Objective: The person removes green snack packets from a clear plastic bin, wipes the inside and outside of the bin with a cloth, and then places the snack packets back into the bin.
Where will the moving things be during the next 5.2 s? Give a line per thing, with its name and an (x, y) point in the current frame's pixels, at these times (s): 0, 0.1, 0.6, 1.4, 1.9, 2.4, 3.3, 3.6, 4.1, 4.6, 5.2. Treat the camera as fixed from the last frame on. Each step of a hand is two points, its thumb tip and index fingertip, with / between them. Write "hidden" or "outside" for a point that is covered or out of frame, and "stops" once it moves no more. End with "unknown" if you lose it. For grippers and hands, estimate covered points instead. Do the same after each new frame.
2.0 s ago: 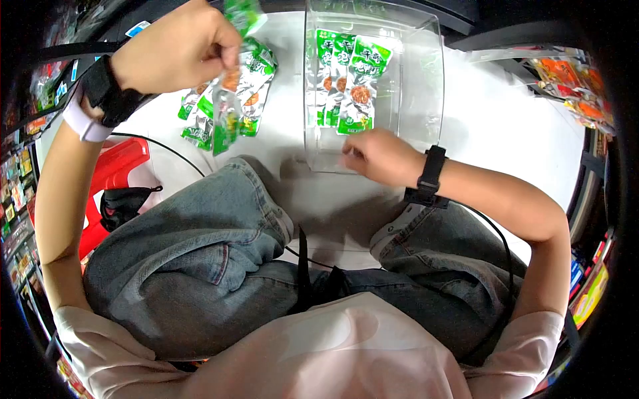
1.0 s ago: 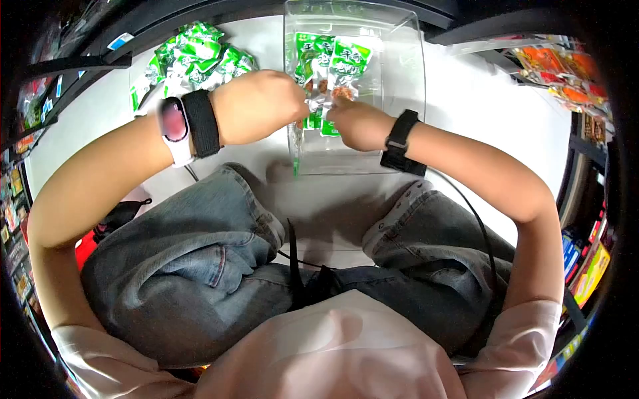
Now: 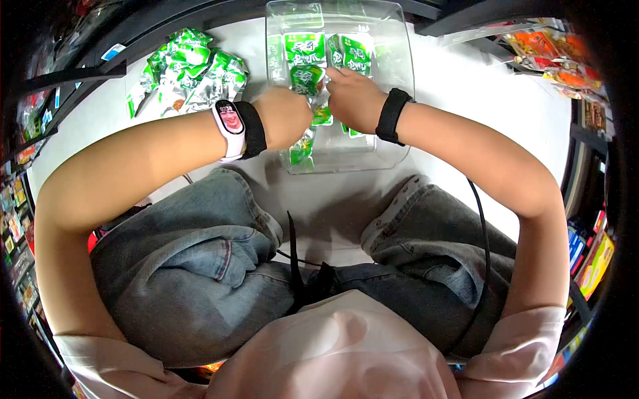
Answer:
green and silver snack packet: (308, 108) (308, 108) (308, 111) (315, 108) (312, 110) (313, 111) (304, 109) (306, 80) (308, 89) (306, 90) (297, 82)
green and silver snack packet: (304, 52) (304, 52) (304, 52) (304, 52) (304, 52) (295, 52) (287, 72) (280, 58) stops
green and silver snack packet: (335, 55) (335, 55) (355, 58) (355, 58) (355, 58) (355, 58) (355, 58) (355, 58) (350, 53) (347, 79) (295, 59)
green and silver snack packet: (356, 62) (358, 62) (373, 67) (373, 67) (373, 67) (373, 67) (373, 67) (373, 67) (371, 77) (365, 59) (365, 59)
left hand: (290, 125)/(285, 122) (298, 135)/(283, 126) (296, 153)/(276, 138) (293, 94)/(308, 85) (271, 56)/(272, 27) (269, 66)/(270, 31) (222, 80)/(218, 54) (293, 150)/(315, 137) (305, 146)/(294, 121) (303, 150)/(289, 132) (302, 145)/(305, 121)
right hand: (342, 107)/(346, 107) (338, 109)/(344, 108) (330, 100)/(330, 99) (317, 85)/(334, 79) (314, 79)/(321, 76) (308, 74)/(311, 71) (306, 88)/(310, 96) (304, 101)/(302, 99) (360, 71)/(358, 55) (359, 89)/(362, 88) (323, 74)/(302, 63)

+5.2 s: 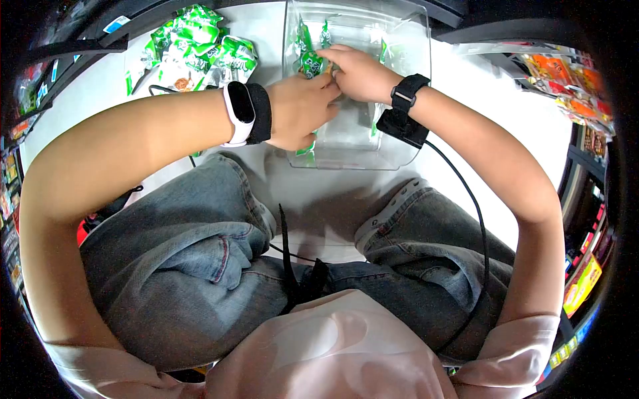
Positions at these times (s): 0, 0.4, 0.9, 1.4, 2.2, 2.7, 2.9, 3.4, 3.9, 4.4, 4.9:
green and silver snack packet: (310, 72) (304, 136) (302, 137) (300, 133) (302, 134) (299, 133) (295, 135) (298, 117) stops
green and silver snack packet: (324, 48) (323, 67) (324, 64) (321, 64) (323, 66) (320, 65) (322, 57) (320, 54) (319, 47) (320, 62) (320, 53)
green and silver snack packet: (382, 60) (382, 60) (358, 87) (358, 87) (357, 83) (337, 97) (315, 102) (312, 104) (308, 109) (315, 121) (313, 120)
green and silver snack packet: hidden hidden hidden hidden hidden hidden hidden (224, 96) (219, 93) (221, 77) (309, 86)
left hand: (310, 138)/(315, 113) (300, 137)/(301, 108) (305, 127)/(309, 92) (308, 110)/(309, 82) (296, 112)/(306, 84) (288, 109)/(294, 83) (290, 102)/(295, 74) (277, 13)/(264, 14) (221, 80)/(209, 58) (216, 53)/(213, 56) (296, 25)/(306, 40)
right hand: (338, 67)/(317, 53) (369, 75)/(357, 63) (336, 89)/(334, 74) (345, 85)/(353, 62) (331, 78)/(359, 51) (322, 87)/(351, 65) (308, 102)/(330, 75) (304, 101)/(323, 73) (309, 101)/(323, 75) (324, 94)/(329, 69) (313, 96)/(314, 74)

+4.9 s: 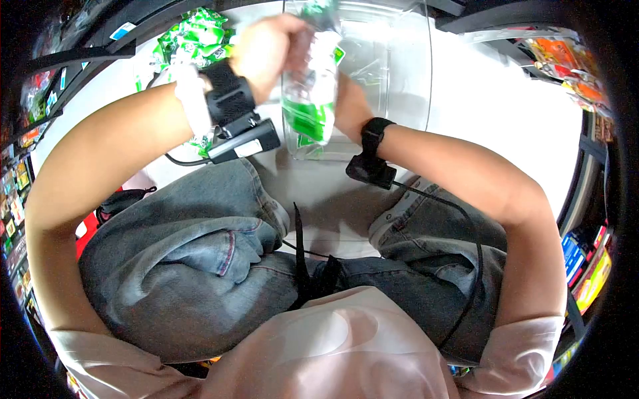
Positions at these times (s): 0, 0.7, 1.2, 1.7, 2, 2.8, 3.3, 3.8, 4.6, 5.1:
green and silver snack packet: (323, 48) (322, 34) (322, 34) (322, 34) hidden hidden hidden hidden hidden hidden
green and silver snack packet: (321, 114) (318, 112) (320, 101) stops
green and silver snack packet: (313, 80) (356, 72) (341, 52) (333, 45) (332, 49) (334, 49) (339, 48) (326, 41) stops
green and silver snack packet: hidden hidden (196, 81) (196, 81) (200, 90) (211, 113) (264, 38) (341, 3) (347, 62) (333, 71)
left hand: (295, 21)/(307, 35) (334, 93)/(328, 89) (337, 103)/(331, 93) (337, 108)/(325, 100) (271, 6)/(280, 10) (216, 104)/(221, 107) outside outside (327, 120)/(341, 116) (233, 48)/(231, 49)
right hand: (320, 91)/(320, 69) (354, 50)/(354, 60) (333, 42)/(344, 34) (325, 45)/(335, 25) (323, 53)/(336, 24) (319, 49)/(329, 31) (322, 45)/(335, 26) (351, 17)/(334, 25) (339, 38)/(336, 40) (333, 84)/(340, 68)

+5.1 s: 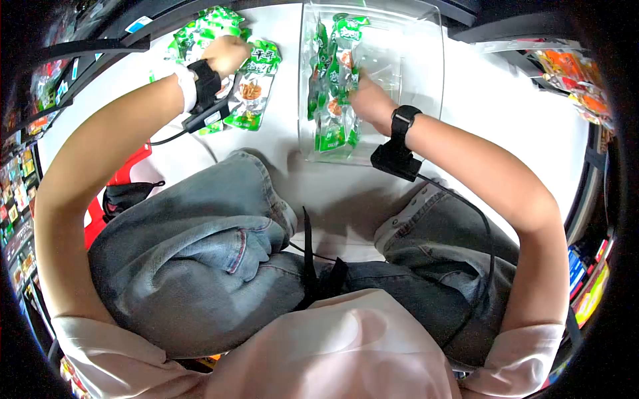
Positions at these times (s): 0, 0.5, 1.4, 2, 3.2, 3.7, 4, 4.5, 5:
green and silver snack packet: (332, 109) (332, 109) (332, 109) (332, 109) (324, 134) hidden hidden hidden hidden
green and silver snack packet: (348, 76) (352, 101) (351, 104) (358, 104) (352, 105) (352, 105) (351, 107) (350, 110) (353, 123)
green and silver snack packet: (252, 88) (251, 89) (252, 47) (260, 42) (391, 70) (377, 60) (370, 64) (362, 65) (363, 64)
left hand: (250, 48)/(247, 49) (255, 45)/(257, 43) outside/(233, 6) outside (334, 112)/(349, 99) (322, 142)/(328, 122) (322, 150)/(329, 130) (330, 149)/(333, 131) (338, 141)/(349, 128)
right hand: (348, 89)/(354, 73) (331, 112)/(358, 73) (350, 77)/(373, 69) (356, 38)/(374, 28) (372, 65)/(370, 77) (358, 69)/(378, 62) (352, 68)/(377, 48) (349, 66)/(362, 43) (346, 66)/(364, 42)

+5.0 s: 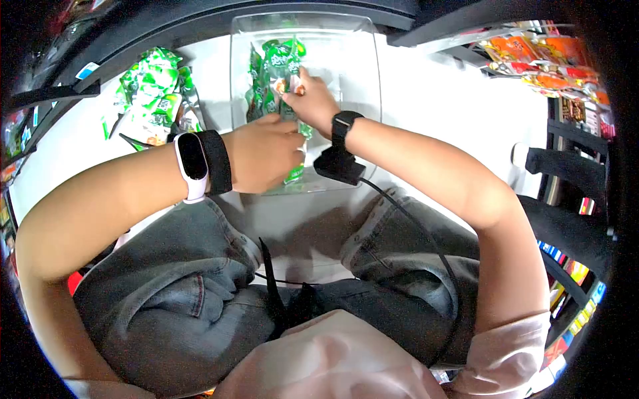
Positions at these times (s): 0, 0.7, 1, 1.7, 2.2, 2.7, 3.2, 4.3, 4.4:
green and silver snack packet: (296, 150) (276, 142) stops
green and silver snack packet: (300, 88) (296, 89) (296, 89) (300, 94) (297, 74) (292, 77) (285, 82) stops
green and silver snack packet: (155, 122) (155, 122) (159, 158) (173, 178) (224, 164) (290, 126) (312, 139) hidden hidden
left hand: (279, 173)/(289, 158) (162, 114)/(162, 100) (172, 131)/(185, 114) (191, 141)/(201, 140) (275, 113)/(276, 110) (292, 58)/(286, 58) (303, 114)/(307, 85) unknown
right hand: (282, 94)/(300, 65) (284, 96)/(303, 66) (284, 95)/(303, 64) (301, 79)/(297, 83) (304, 81)/(307, 83) (326, 47)/(311, 72) (309, 79)/(309, 88) unknown

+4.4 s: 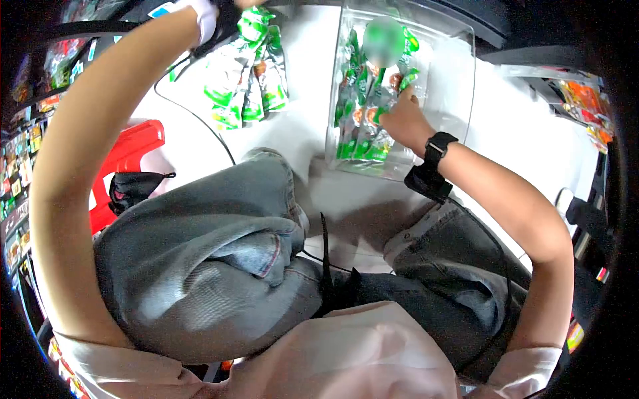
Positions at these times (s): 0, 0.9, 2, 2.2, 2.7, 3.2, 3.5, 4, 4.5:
green and silver snack packet: hidden (394, 120) (409, 101) (397, 115) (395, 108) (392, 121) stops
green and silver snack packet: hidden (249, 45) (437, 114) (436, 101) (416, 80) (409, 95) (413, 97) (413, 96) (435, 107)
green and silver snack packet: hidden hidden hidden hidden hidden hidden (220, 49) (216, 88) outside

